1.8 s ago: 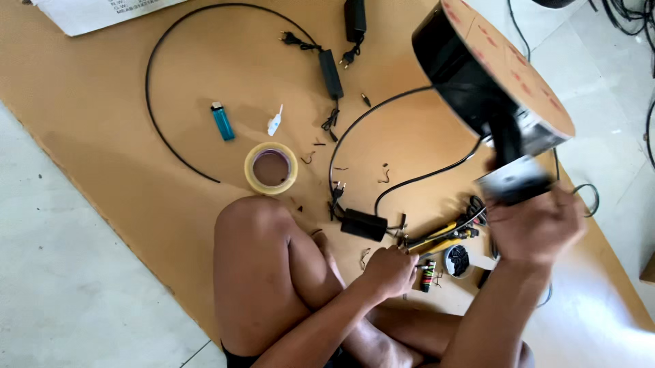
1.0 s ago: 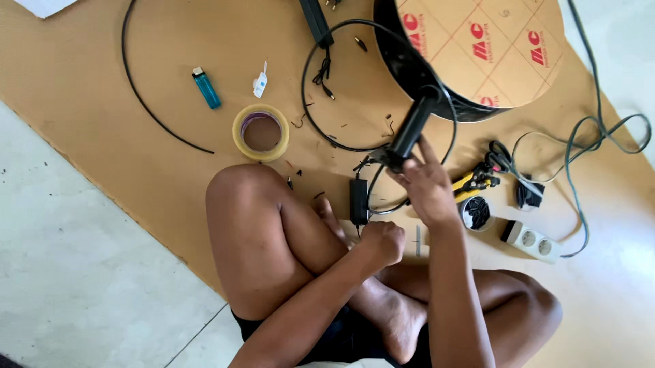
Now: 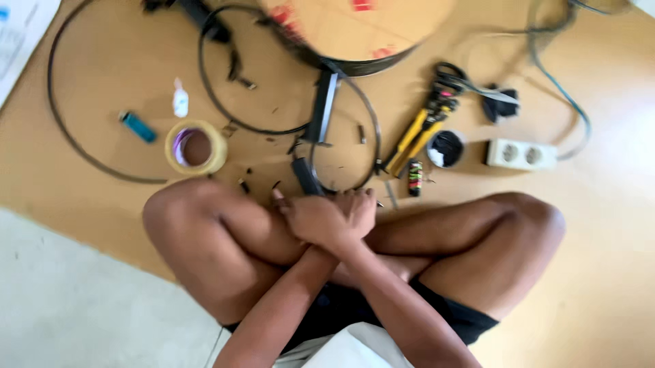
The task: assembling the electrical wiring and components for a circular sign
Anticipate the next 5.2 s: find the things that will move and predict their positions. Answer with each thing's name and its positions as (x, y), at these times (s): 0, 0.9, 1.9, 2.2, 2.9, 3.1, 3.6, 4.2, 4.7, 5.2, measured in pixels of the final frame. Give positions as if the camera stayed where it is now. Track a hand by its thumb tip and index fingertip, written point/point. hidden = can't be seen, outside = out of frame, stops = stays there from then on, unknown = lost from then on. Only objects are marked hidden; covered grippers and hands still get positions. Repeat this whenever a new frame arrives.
black power adapter with thin lead: (307, 179) (333, 183) (315, 186) (314, 186) (310, 185) (313, 188) (307, 181) stops
black-handled scissors: (463, 84) (463, 84) (463, 84) (463, 84) (451, 103) (448, 106) (447, 130) (393, 187) (396, 179) (377, 190)
black barrel plug: (379, 204) (435, 206) (495, 151) (483, 140) (466, 135) (479, 143) (456, 135) (463, 148) (455, 141) (435, 146)
left hand: (315, 210)/(330, 209) (391, 209)/(387, 207) (374, 172)/(379, 176) (369, 169)/(372, 172) (361, 153)/(362, 151) (368, 158)/(369, 157) (356, 151)/(355, 148) stops
right hand: (282, 193)/(290, 198) (280, 221)/(274, 213) (422, 106)/(438, 86) (422, 104)/(442, 87) (430, 107)/(444, 93) (430, 100)/(445, 90) (454, 137)/(445, 130) (387, 214)/(399, 189) (386, 206)/(400, 169) (377, 213)/(380, 182)

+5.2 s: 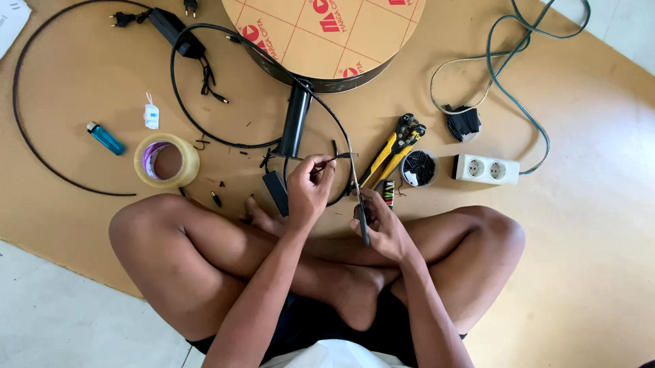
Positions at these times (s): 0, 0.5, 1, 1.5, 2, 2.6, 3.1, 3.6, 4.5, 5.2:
black-handled scissors: (359, 199) (358, 198) (359, 199) (356, 200) (358, 200) (379, 180) (381, 170) (374, 142) stops
black barrel plug: (346, 155) (362, 170) (363, 174) (361, 171) (361, 171) (371, 106) stops
left hand: (331, 164)/(331, 161) (350, 175)/(351, 172) (354, 180)/(356, 175) (353, 177)/(356, 175) (352, 178)/(356, 174) (360, 184)/(362, 180) (348, 183)/(353, 179) (347, 171)/(348, 168) (348, 170)/(349, 168) (351, 176)/(351, 174)
right hand: (349, 222)/(354, 191) (353, 218)/(353, 193) (354, 216)/(351, 197) (352, 212)/(349, 197) (352, 210)/(350, 198) (368, 191)/(382, 173) (370, 199)/(381, 180) (376, 175)/(371, 167) (369, 213)/(371, 216) (371, 196)/(380, 183)

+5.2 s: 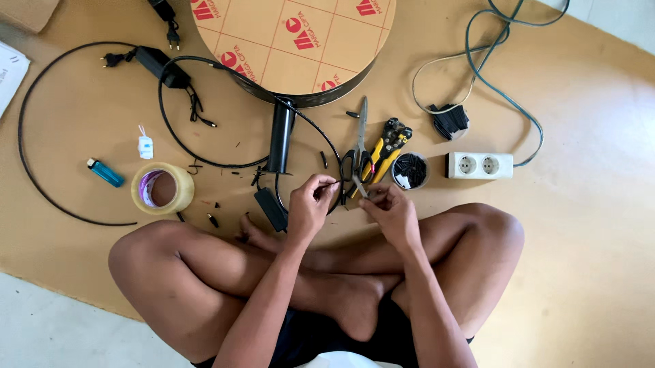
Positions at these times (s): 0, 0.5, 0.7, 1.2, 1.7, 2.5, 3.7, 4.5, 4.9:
thin metal cutter blade: (360, 186) (349, 194) (353, 196) (348, 189) (360, 179) (347, 197) stops
left hand: (336, 186)/(335, 184) (338, 189)/(339, 186) (346, 199)/(350, 192) (340, 187)/(339, 184) (353, 198)/(350, 193) (339, 190)/(337, 190) (338, 190)/(339, 193) (338, 191)/(336, 196) (341, 195)/(340, 196)
right hand: (359, 203)/(369, 190) (350, 200)/(352, 196) (353, 201)/(353, 198) (352, 200)/(353, 200) (365, 189)/(364, 187) (352, 202)/(354, 202) stops

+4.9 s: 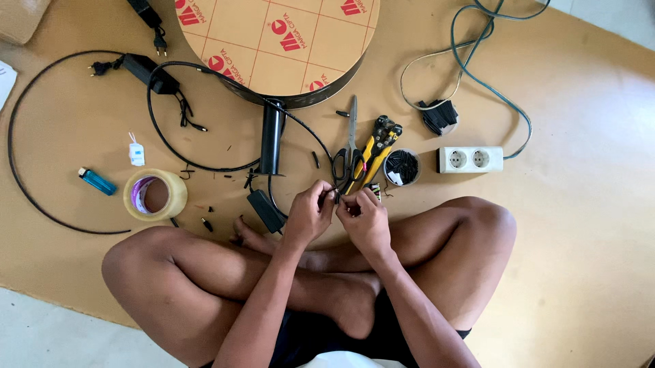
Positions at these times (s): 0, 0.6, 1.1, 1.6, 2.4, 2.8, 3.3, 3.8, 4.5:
thin metal cutter blade: (338, 197) (337, 194) (336, 194) (340, 203) (344, 218) stops
left hand: (332, 193)/(331, 194) (330, 191)/(334, 199) (328, 188)/(334, 203) (324, 188)/(327, 198) (336, 193)/(337, 197) (336, 195)/(340, 197) (341, 201)/(351, 195) (342, 198)/(336, 194) (342, 198)/(342, 195)
right hand: (345, 201)/(345, 203) (343, 200)/(343, 201) (339, 201)/(342, 202) (340, 215)/(344, 213) (353, 198)/(349, 177) (352, 197)/(342, 177) (345, 196)/(342, 176) (345, 195)/(341, 189) (341, 192)/(338, 181)

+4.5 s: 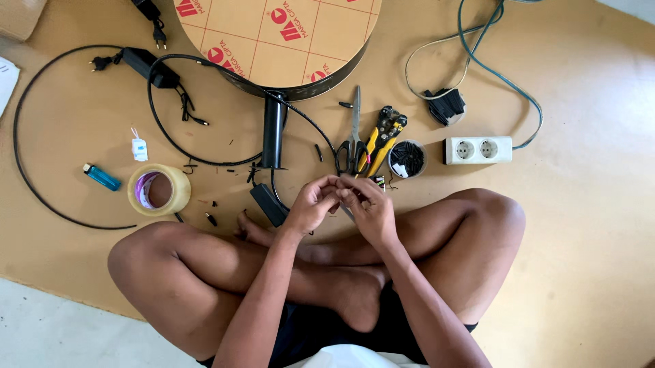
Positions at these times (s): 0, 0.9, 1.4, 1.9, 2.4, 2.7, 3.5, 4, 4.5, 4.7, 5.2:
right hand: (344, 186)/(340, 176) (349, 184)/(344, 179) (348, 185)/(341, 182) (348, 184)/(342, 179) (354, 191)/(350, 178) (355, 188)/(353, 178) (356, 183)/(352, 178) (357, 184)/(345, 176) (346, 189)/(340, 167) (342, 191)/(339, 167) (342, 189)/(339, 180)

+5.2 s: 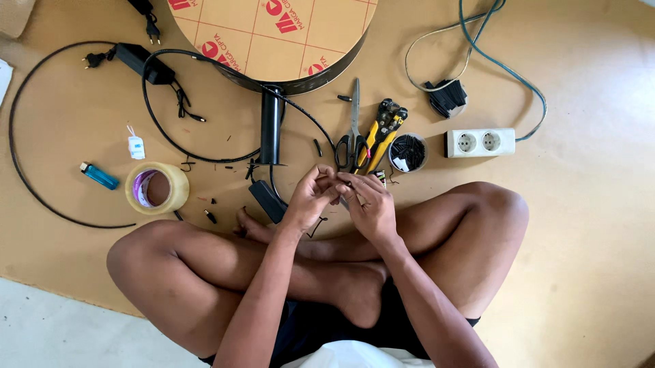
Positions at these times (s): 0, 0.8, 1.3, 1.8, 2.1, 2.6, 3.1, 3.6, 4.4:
left hand: (343, 187)/(336, 179) (344, 188)/(335, 183) (348, 189)/(339, 185) (333, 184)/(329, 177) (325, 179)/(330, 175) (337, 185)/(344, 177) (341, 181)/(346, 182) (337, 184)/(343, 185) (342, 186)/(344, 185)
right hand: (341, 185)/(338, 176) (342, 187)/(337, 178) (346, 185)/(337, 185) (338, 190)/(339, 173) (353, 184)/(346, 172) (351, 180)/(351, 173) (353, 176)/(352, 173) (349, 179)/(346, 178) (351, 179)/(351, 174)

